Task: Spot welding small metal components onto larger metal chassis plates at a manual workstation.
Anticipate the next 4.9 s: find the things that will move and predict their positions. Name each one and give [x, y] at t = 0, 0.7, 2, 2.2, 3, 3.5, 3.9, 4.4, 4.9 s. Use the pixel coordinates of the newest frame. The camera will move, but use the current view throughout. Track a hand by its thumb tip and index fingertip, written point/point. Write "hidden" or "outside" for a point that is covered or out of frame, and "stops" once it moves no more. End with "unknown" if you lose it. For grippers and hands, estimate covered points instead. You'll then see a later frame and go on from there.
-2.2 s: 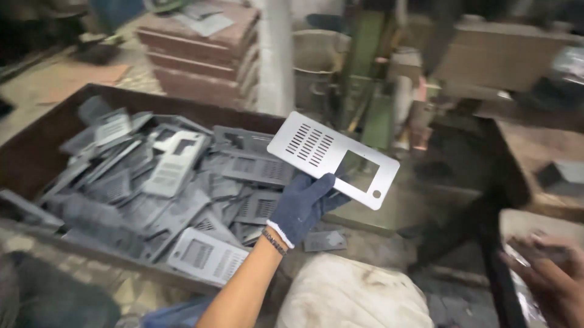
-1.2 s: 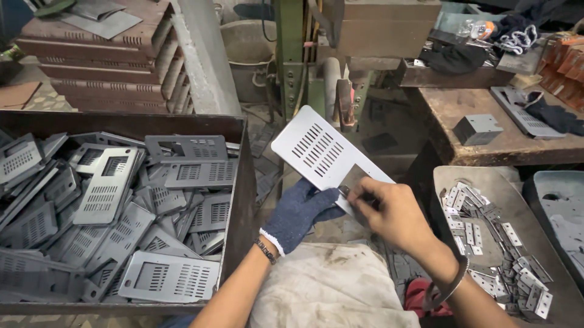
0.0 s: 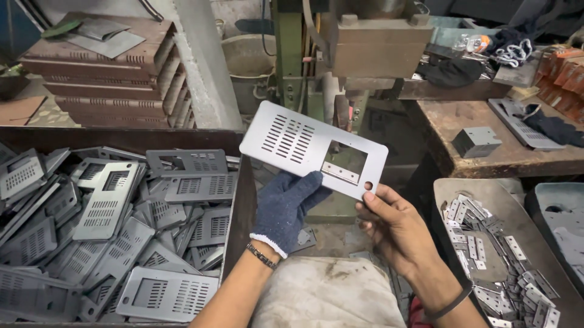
grey slotted metal chassis plate: [315, 150] [331, 103] [329, 107] [329, 107] [323, 102] [308, 100] [304, 138] hidden hidden
small metal hinge: [340, 172] [358, 113] hidden hidden [345, 114] hidden hidden hidden hidden
small square metal cover plate: hidden hidden hidden hidden hidden hidden hidden [504, 132] [480, 127]
left hand: [314, 177]/[316, 165] [334, 116]/[331, 107] [309, 103]/[313, 106] [310, 103]/[313, 106] [293, 104]/[290, 96] [285, 103]/[294, 97] [288, 139]/[294, 134] unknown
right hand: [371, 195]/[366, 191] [386, 123]/[386, 123] [399, 122]/[397, 125] [400, 124]/[397, 126] [374, 120]/[371, 121] [413, 137]/[405, 142] [489, 143]/[515, 142] [492, 143]/[529, 131] [473, 151]/[511, 134]

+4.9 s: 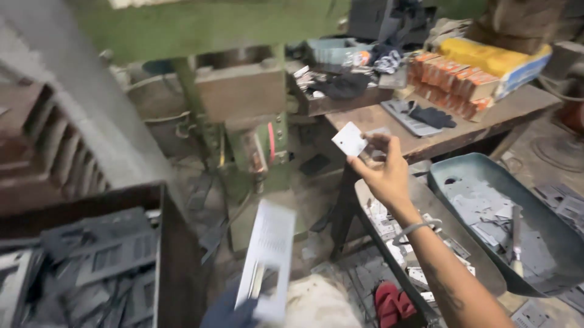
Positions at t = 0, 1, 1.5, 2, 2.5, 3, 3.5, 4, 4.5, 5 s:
grey slotted metal chassis plate: hidden [287, 228] [282, 224] [282, 223] [282, 223] [281, 220] [275, 168] [258, 163] [260, 154] [264, 164]
small metal hinge: hidden [266, 247] [262, 242] [262, 242] [262, 241] [261, 239] [254, 174] [239, 166] [240, 158] [241, 156]
small square metal cover plate: [349, 139] [284, 252] [280, 248] [280, 247] [279, 246] [279, 244] [274, 182] [260, 169] [262, 163] [266, 163]
right hand: [350, 161]/[373, 140] [300, 231]/[297, 224] [297, 230]/[294, 226] [296, 228]/[293, 224] [296, 228]/[294, 224] [295, 225]/[293, 221] [293, 163]/[291, 160] [275, 145]/[275, 147] [276, 141]/[276, 144] [283, 141]/[280, 139]

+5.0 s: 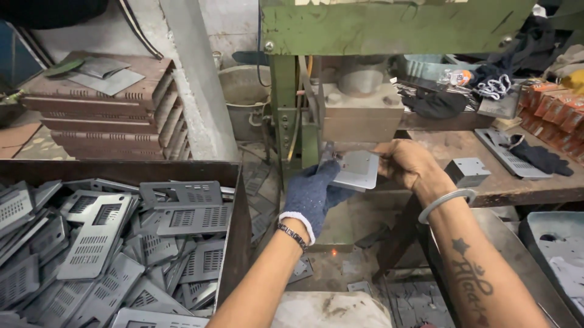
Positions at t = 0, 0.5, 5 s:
grey slotted metal chassis plate: [354, 164] [356, 151] hidden
left hand: [333, 165]/[340, 163] [333, 169]/[334, 163] [103, 249]/[77, 240]

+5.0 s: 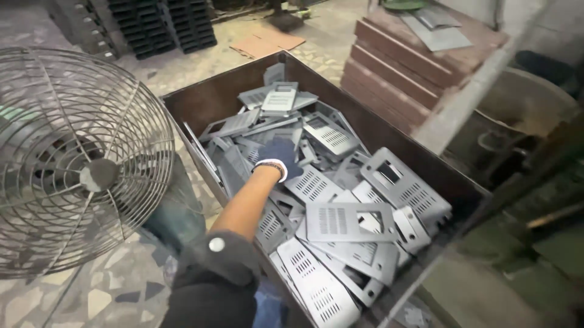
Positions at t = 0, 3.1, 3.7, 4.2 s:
grey slotted metal chassis plate: hidden [399, 182] [421, 236] outside
left hand: [305, 175]/[292, 153] [350, 151]/[370, 135] [394, 178]/[457, 185] outside/[570, 309]

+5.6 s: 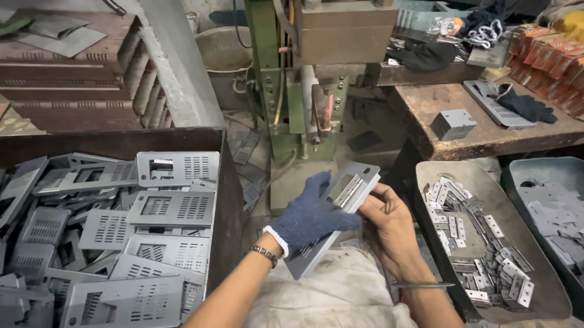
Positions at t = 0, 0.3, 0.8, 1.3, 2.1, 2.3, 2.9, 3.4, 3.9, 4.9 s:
grey slotted metal chassis plate: [333, 219] [325, 192] [318, 170] [313, 168] [306, 159] [303, 151] [298, 94] [295, 99] [302, 99] [295, 96]
small metal hinge: [348, 191] [345, 192] [348, 176] [341, 186] [337, 177] [334, 169] [326, 100] stops
left hand: [355, 226]/[333, 183] [344, 219]/[327, 157] [322, 185]/[326, 177] [314, 189]/[312, 176] [305, 179]/[303, 167] [302, 172]/[300, 159] [297, 102]/[291, 97] [296, 108]/[292, 105] [277, 108]/[271, 104] [273, 103]/[272, 97]
right hand: [360, 202]/[365, 187] [368, 197]/[363, 202] [365, 190]/[361, 183] [368, 193]/[361, 189] [369, 184]/[363, 183] [367, 176]/[360, 174] [357, 104]/[355, 107] [354, 104]/[349, 108] [360, 103]/[359, 106] [356, 106]/[357, 111]

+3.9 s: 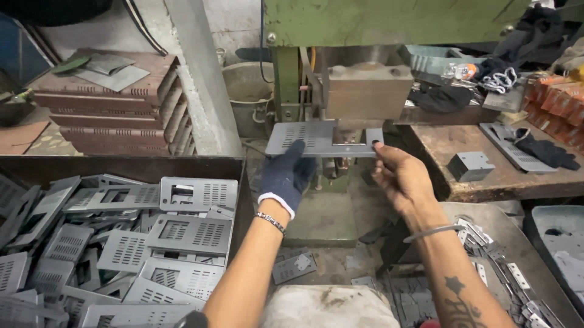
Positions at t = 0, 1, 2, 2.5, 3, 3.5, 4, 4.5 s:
grey slotted metal chassis plate: [324, 139] [318, 136] [303, 145] [321, 162] [344, 182] [372, 207] [373, 220] [371, 216]
small metal hinge: [349, 144] [345, 143] hidden hidden hidden hidden [346, 226] [345, 223]
small square metal cover plate: hidden hidden [493, 158] [491, 156] [433, 162] [364, 222] [362, 237] [361, 236]
left hand: [299, 146]/[294, 142] [297, 142]/[295, 136] [294, 168]/[290, 161] [269, 239]/[274, 236] unknown
right hand: [381, 146]/[379, 148] [376, 148]/[377, 153] [489, 163]/[515, 162] [477, 167]/[514, 160] [436, 180]/[474, 157] [381, 242]/[406, 199] [384, 229]/[380, 219] [382, 229]/[380, 218]

